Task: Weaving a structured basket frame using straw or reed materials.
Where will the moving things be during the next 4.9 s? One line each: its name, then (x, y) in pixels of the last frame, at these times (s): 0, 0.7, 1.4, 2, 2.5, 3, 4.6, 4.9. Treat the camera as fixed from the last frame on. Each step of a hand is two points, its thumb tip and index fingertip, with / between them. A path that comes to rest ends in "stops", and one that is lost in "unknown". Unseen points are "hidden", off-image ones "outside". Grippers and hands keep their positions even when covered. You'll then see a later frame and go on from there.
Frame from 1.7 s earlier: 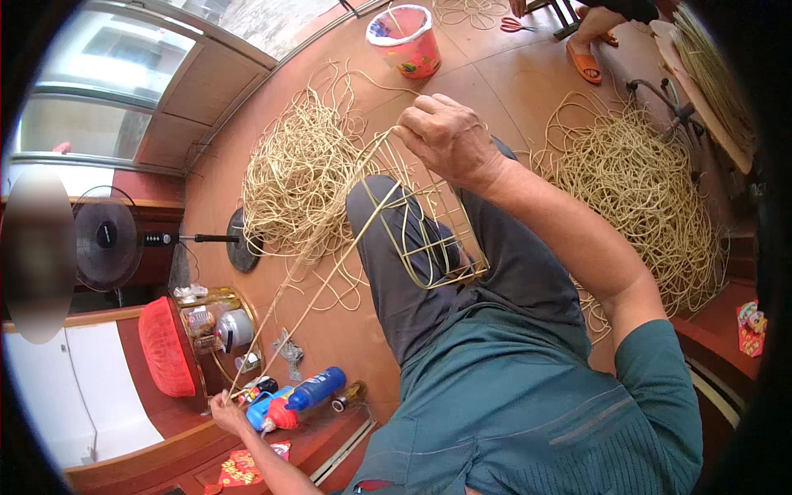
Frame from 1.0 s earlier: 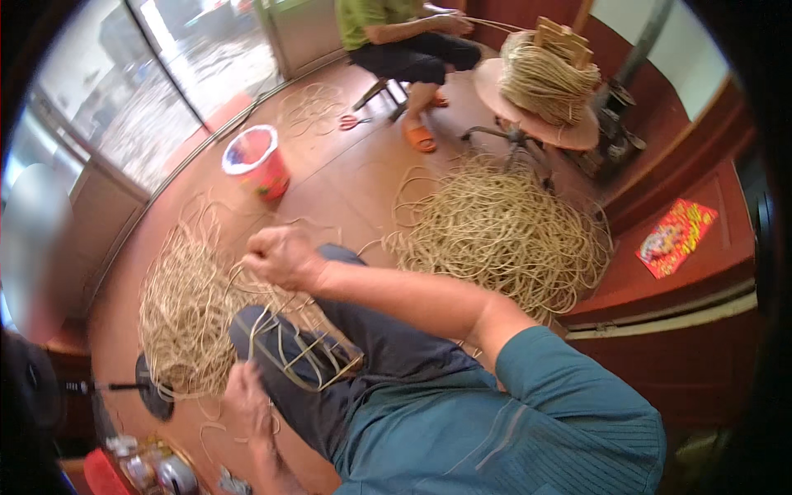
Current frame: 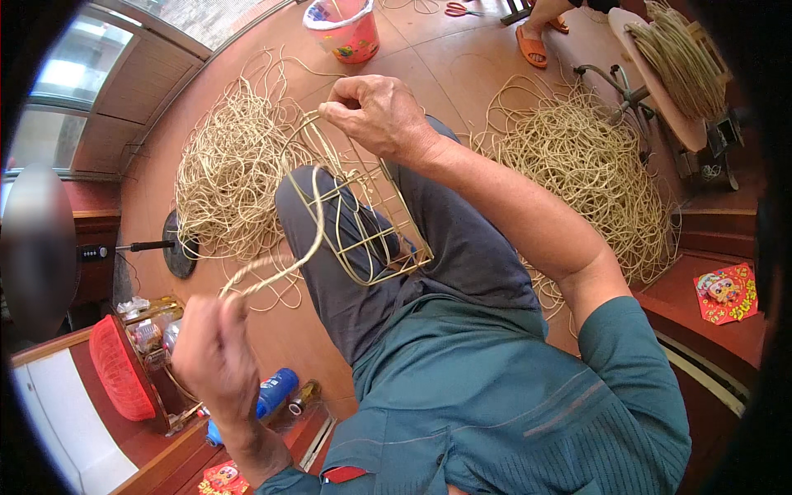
wire basket frame: (359, 204) (354, 210) (367, 198) (364, 212) (362, 210) (369, 207) (357, 171) (354, 157)
straw cord strand: (307, 254) (162, 184) (215, 338) (340, 225) (337, 215) (343, 206) (381, 179) (369, 128)
left hand: (239, 302)/(227, 304) (45, 297)/(61, 304) (139, 342)/(141, 340) (203, 295)/(206, 289) (280, 220)/(275, 190) (331, 146)/(339, 140) (397, 263)/(398, 252) (370, 195)/(374, 175)
right hand: (326, 105)/(342, 105) (325, 105)/(338, 106) (340, 103)/(356, 105) (326, 107)/(314, 107) (317, 120)/(322, 118) (326, 116)/(334, 117) (396, 167)/(401, 179) (365, 82)/(366, 98)

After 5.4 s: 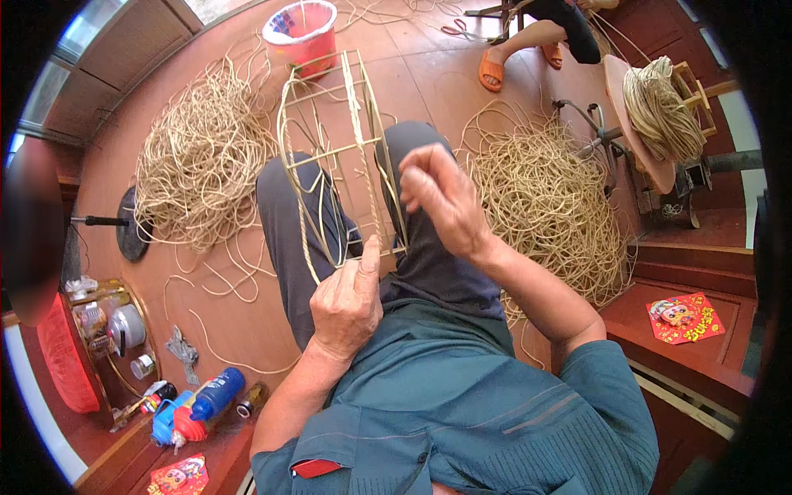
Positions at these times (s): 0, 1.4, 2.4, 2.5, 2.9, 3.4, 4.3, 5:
wire basket frame: (343, 167) (343, 145) (345, 151) (345, 156) (339, 158) (340, 158) (343, 156) (330, 163)
straw cord strand: (369, 198) (367, 113) (377, 158) (372, 150) (371, 166) (370, 164) (261, 235) (268, 263)
left hand: (366, 273)/(373, 233) (353, 180)/(365, 142) (365, 230)/(378, 188) (364, 218)/(378, 176) (368, 230)/(374, 205) (369, 230)/(375, 206) (100, 310)/(95, 312) (157, 339)/(151, 327)
right hand: (409, 171)/(408, 169) (384, 55)/(373, 69) (392, 133)/(393, 149) (384, 116)/(384, 137) (383, 173)/(389, 168) (373, 193)/(382, 173) (371, 183)/(380, 151) (381, 186)/(386, 156)

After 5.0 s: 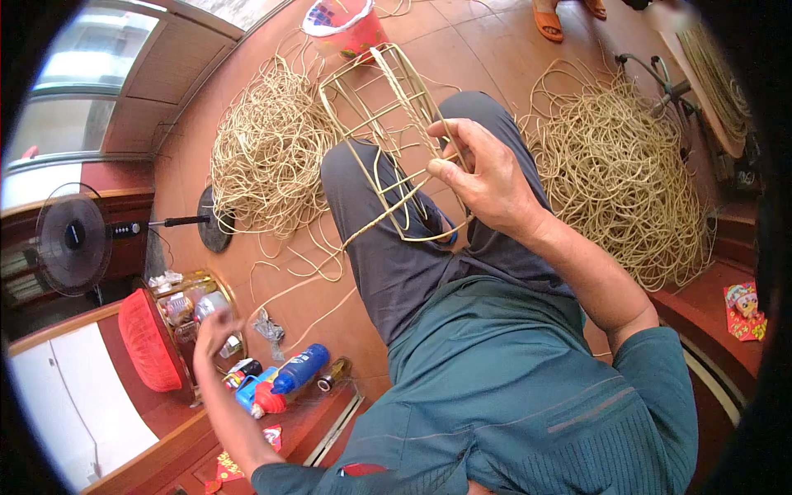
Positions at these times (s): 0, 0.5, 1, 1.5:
wire basket frame: (394, 142) (412, 146) (434, 145) (435, 144)
straw cord strand: (346, 241) (389, 241) (410, 268) (412, 267)
left hand: (240, 316)/(234, 306) (334, 141)/(341, 134) (388, 136)/(392, 124) (388, 160)/(392, 157)
right hand: (447, 160)/(449, 130) (468, 190)/(467, 155) (495, 221)/(493, 184) (492, 226)/(490, 187)

